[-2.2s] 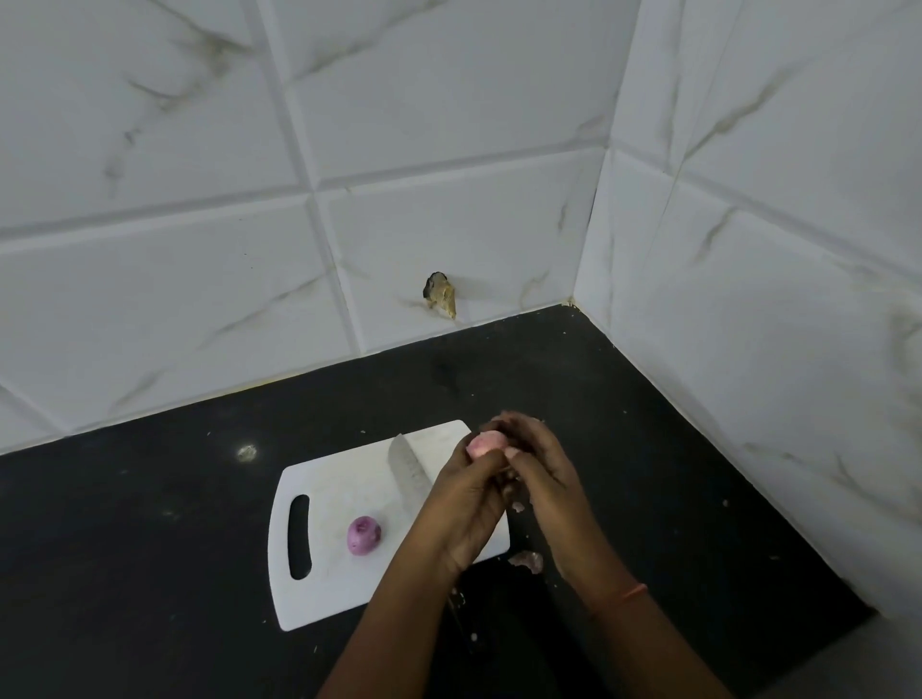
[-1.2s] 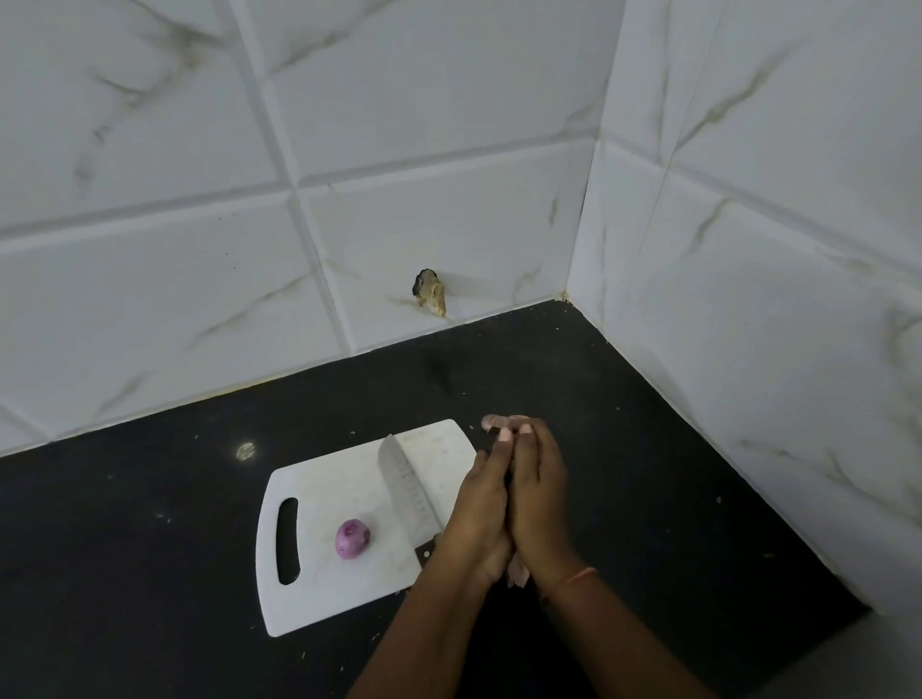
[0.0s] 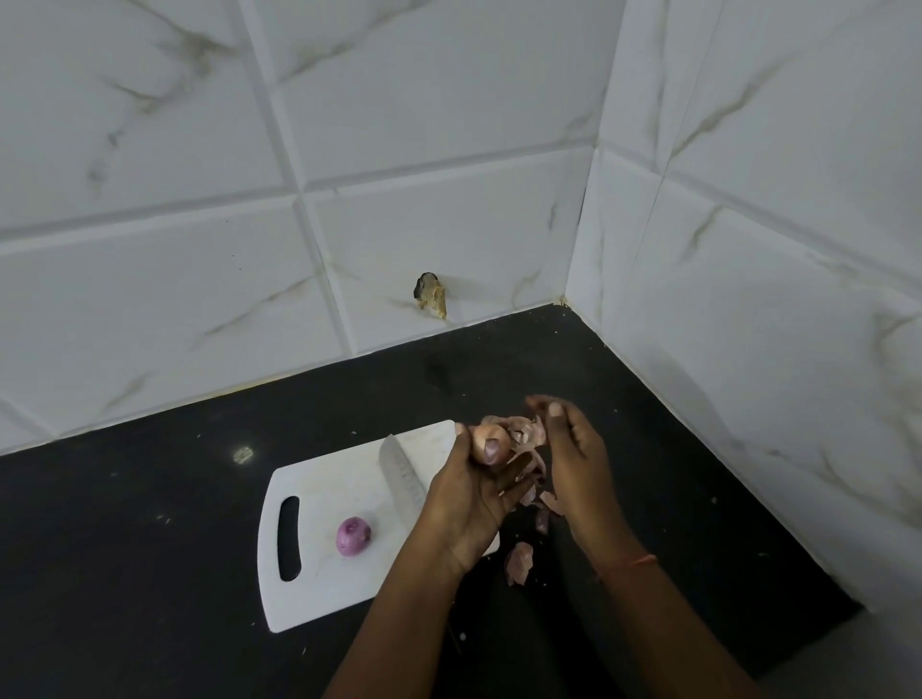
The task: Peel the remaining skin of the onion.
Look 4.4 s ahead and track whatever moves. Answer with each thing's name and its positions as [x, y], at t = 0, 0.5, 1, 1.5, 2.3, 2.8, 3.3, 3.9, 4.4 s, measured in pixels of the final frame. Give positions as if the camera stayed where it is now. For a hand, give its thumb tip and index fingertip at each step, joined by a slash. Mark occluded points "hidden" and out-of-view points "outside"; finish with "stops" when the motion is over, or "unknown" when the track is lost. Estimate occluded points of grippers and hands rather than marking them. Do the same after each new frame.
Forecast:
small pink onion with papery skin: [490, 444] [499, 437] [515, 440] [509, 439] [518, 436] [513, 449] [559, 438] [564, 425] [563, 439]
left hand: [464, 426]/[510, 433] [486, 430]/[520, 441] [503, 425]/[531, 433] [499, 414]/[526, 417] [505, 416]/[533, 417] [497, 421]/[530, 436] [520, 430]/[526, 395] [557, 443]/[558, 403] [556, 450]/[553, 433]
right hand: [550, 408]/[529, 404] [517, 437]/[513, 428] [548, 422]/[541, 415] [509, 451]/[504, 421] [516, 431]/[516, 400] [519, 427]/[505, 431] [578, 410]/[552, 411] [582, 410]/[552, 412] [576, 419]/[532, 423]

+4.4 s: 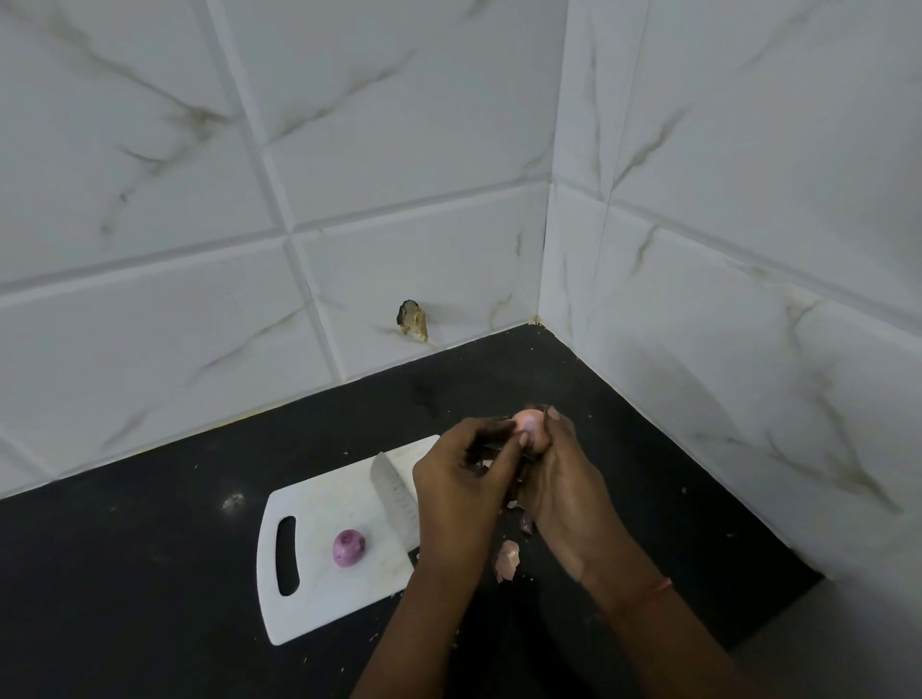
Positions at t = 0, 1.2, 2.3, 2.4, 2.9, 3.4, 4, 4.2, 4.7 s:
small pink onion with papery skin: [530, 429] [525, 397] [533, 417] [534, 417] [537, 416] [537, 423] [507, 416] [507, 415] [502, 423]
left hand: [524, 437]/[519, 422] [508, 403]/[503, 401] [497, 412]/[492, 410] [493, 418]/[495, 400] [524, 419]/[524, 395] [513, 419]/[522, 402] [517, 426]/[503, 399] [515, 432]/[501, 402] [514, 436]/[495, 416]
right hand: [540, 411]/[505, 422] [523, 388]/[519, 375] [540, 414]/[517, 410] [543, 412]/[519, 408] [539, 401]/[523, 396] [544, 410]/[527, 406] [527, 417]/[520, 397] [527, 424]/[528, 417] [526, 420]/[519, 410]

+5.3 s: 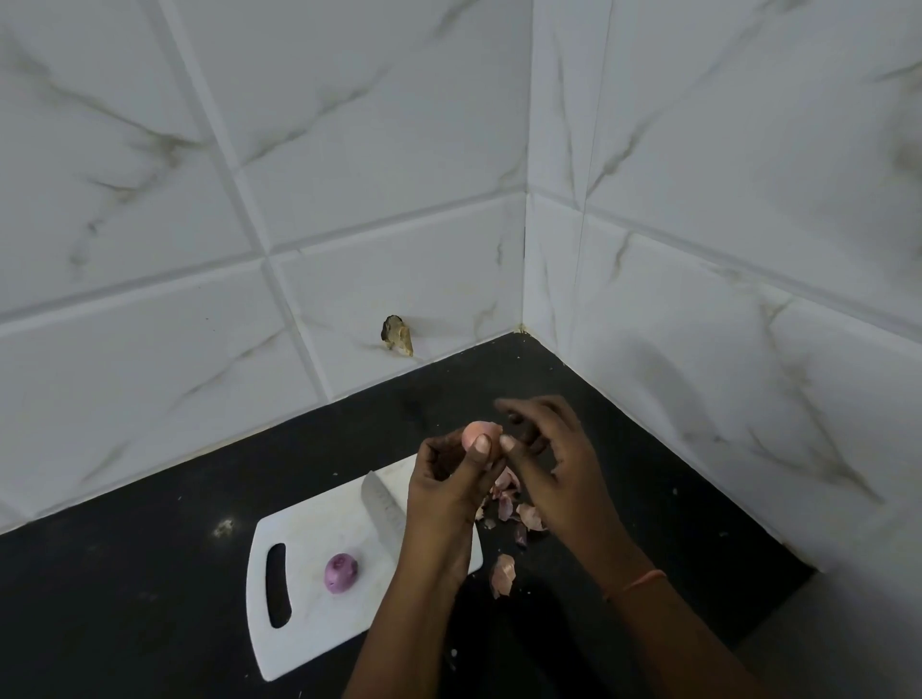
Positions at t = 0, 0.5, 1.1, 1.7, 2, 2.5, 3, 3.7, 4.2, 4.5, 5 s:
small pink onion with papery skin: [481, 440] [480, 442] [462, 432] [458, 438] [462, 442] [463, 441] [462, 441] [465, 443] [456, 448] [455, 454] [446, 452]
left hand: [488, 443]/[477, 436] [484, 442]/[472, 437] [454, 427]/[464, 420] [456, 434]/[463, 425] [452, 432]/[465, 431] [448, 432]/[466, 434] [445, 430]/[476, 435] [453, 439]/[465, 433] [442, 450]/[466, 437] [443, 448]/[457, 434] [431, 447]/[460, 433]
right hand: [504, 438]/[498, 407] [508, 440]/[511, 431] [522, 450]/[514, 433] [493, 438]/[492, 421] [496, 438]/[494, 431] [474, 443]/[487, 437] [471, 442]/[483, 439] [498, 425]/[496, 425] [458, 445]/[469, 418] [504, 427]/[495, 418] [468, 449]/[468, 420]

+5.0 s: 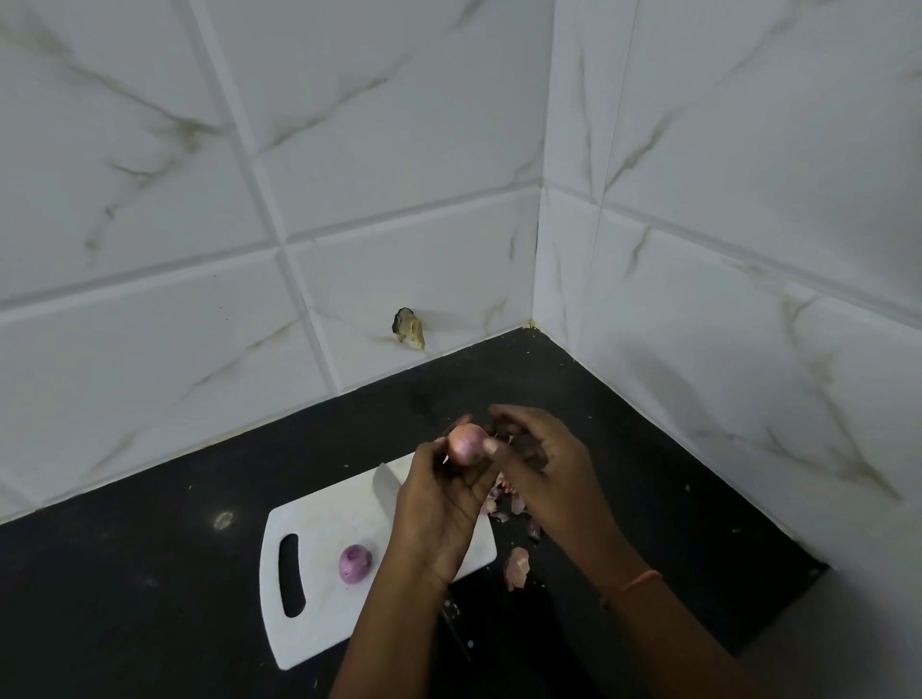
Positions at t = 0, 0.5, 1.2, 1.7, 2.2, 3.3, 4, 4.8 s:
small pink onion with papery skin: [467, 444] [468, 452] [488, 427] [480, 434] [474, 433] [481, 445] [484, 449] [467, 436]
left hand: [452, 439]/[479, 426] [451, 427]/[485, 438] [483, 434]/[460, 389] [487, 436]/[478, 402] [492, 449]/[471, 418] [467, 434]/[474, 417] [472, 439]/[474, 425] [452, 430]/[457, 415]
right hand: [490, 441]/[489, 413] [481, 445]/[480, 440] [500, 443]/[503, 407] [507, 436]/[501, 417] [497, 445]/[507, 420] [499, 444]/[504, 427] [502, 440]/[504, 416] [501, 437]/[496, 422]

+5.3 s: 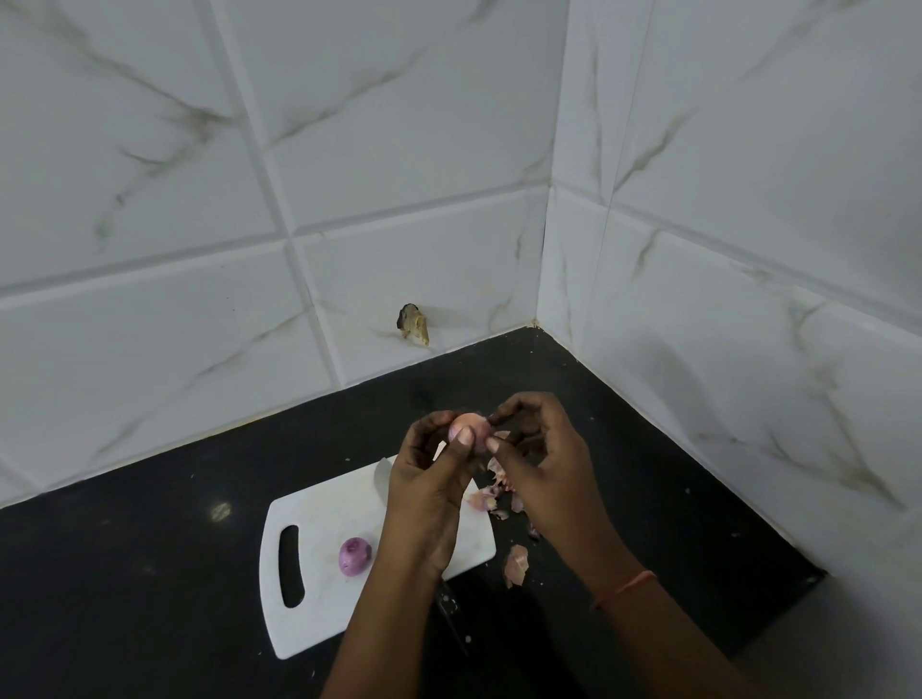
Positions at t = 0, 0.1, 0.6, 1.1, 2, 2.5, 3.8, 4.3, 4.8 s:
small pink onion with papery skin: [470, 434] [469, 435] [474, 441] [462, 436] [464, 437] [477, 447] [487, 457] [476, 442] [453, 425]
left hand: [470, 435]/[459, 414] [474, 436]/[461, 415] [484, 440]/[467, 424] [455, 432]/[450, 423] [453, 430]/[449, 422] [467, 436]/[462, 426] [480, 445]/[486, 435] [456, 424]/[476, 425] [440, 415]/[450, 404]
right hand: [486, 439]/[499, 413] [489, 438]/[503, 414] [498, 433]/[502, 419] [483, 439]/[502, 424] [502, 425]/[500, 424] [489, 432]/[488, 430] [509, 450]/[509, 446] [524, 441]/[517, 431] [459, 427]/[468, 414]

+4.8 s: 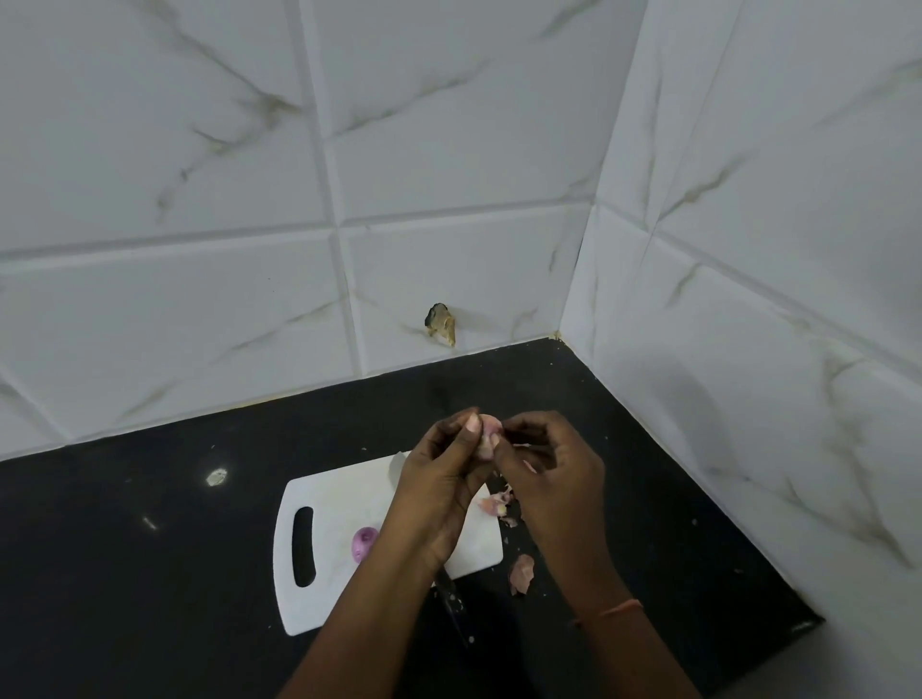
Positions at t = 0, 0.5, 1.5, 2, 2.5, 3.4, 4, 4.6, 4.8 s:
small pink onion with papery skin: [486, 435] [472, 444] [446, 460] [448, 464] [441, 465] [435, 466] [437, 468] [443, 450] [437, 443]
left hand: [476, 425]/[483, 414] [454, 424]/[478, 424] [425, 425]/[464, 453] [421, 418]/[472, 455] [409, 421]/[461, 448] [405, 419]/[449, 449] [404, 427]/[446, 454] [433, 431]/[468, 449] [420, 416]/[468, 449]
right hand: [494, 438]/[503, 427] [505, 438]/[490, 425] [477, 472]/[470, 475] [459, 477]/[455, 446] [457, 481]/[466, 459] [453, 475]/[454, 457] [461, 473]/[454, 462] [459, 466]/[479, 424] [449, 471]/[481, 422]

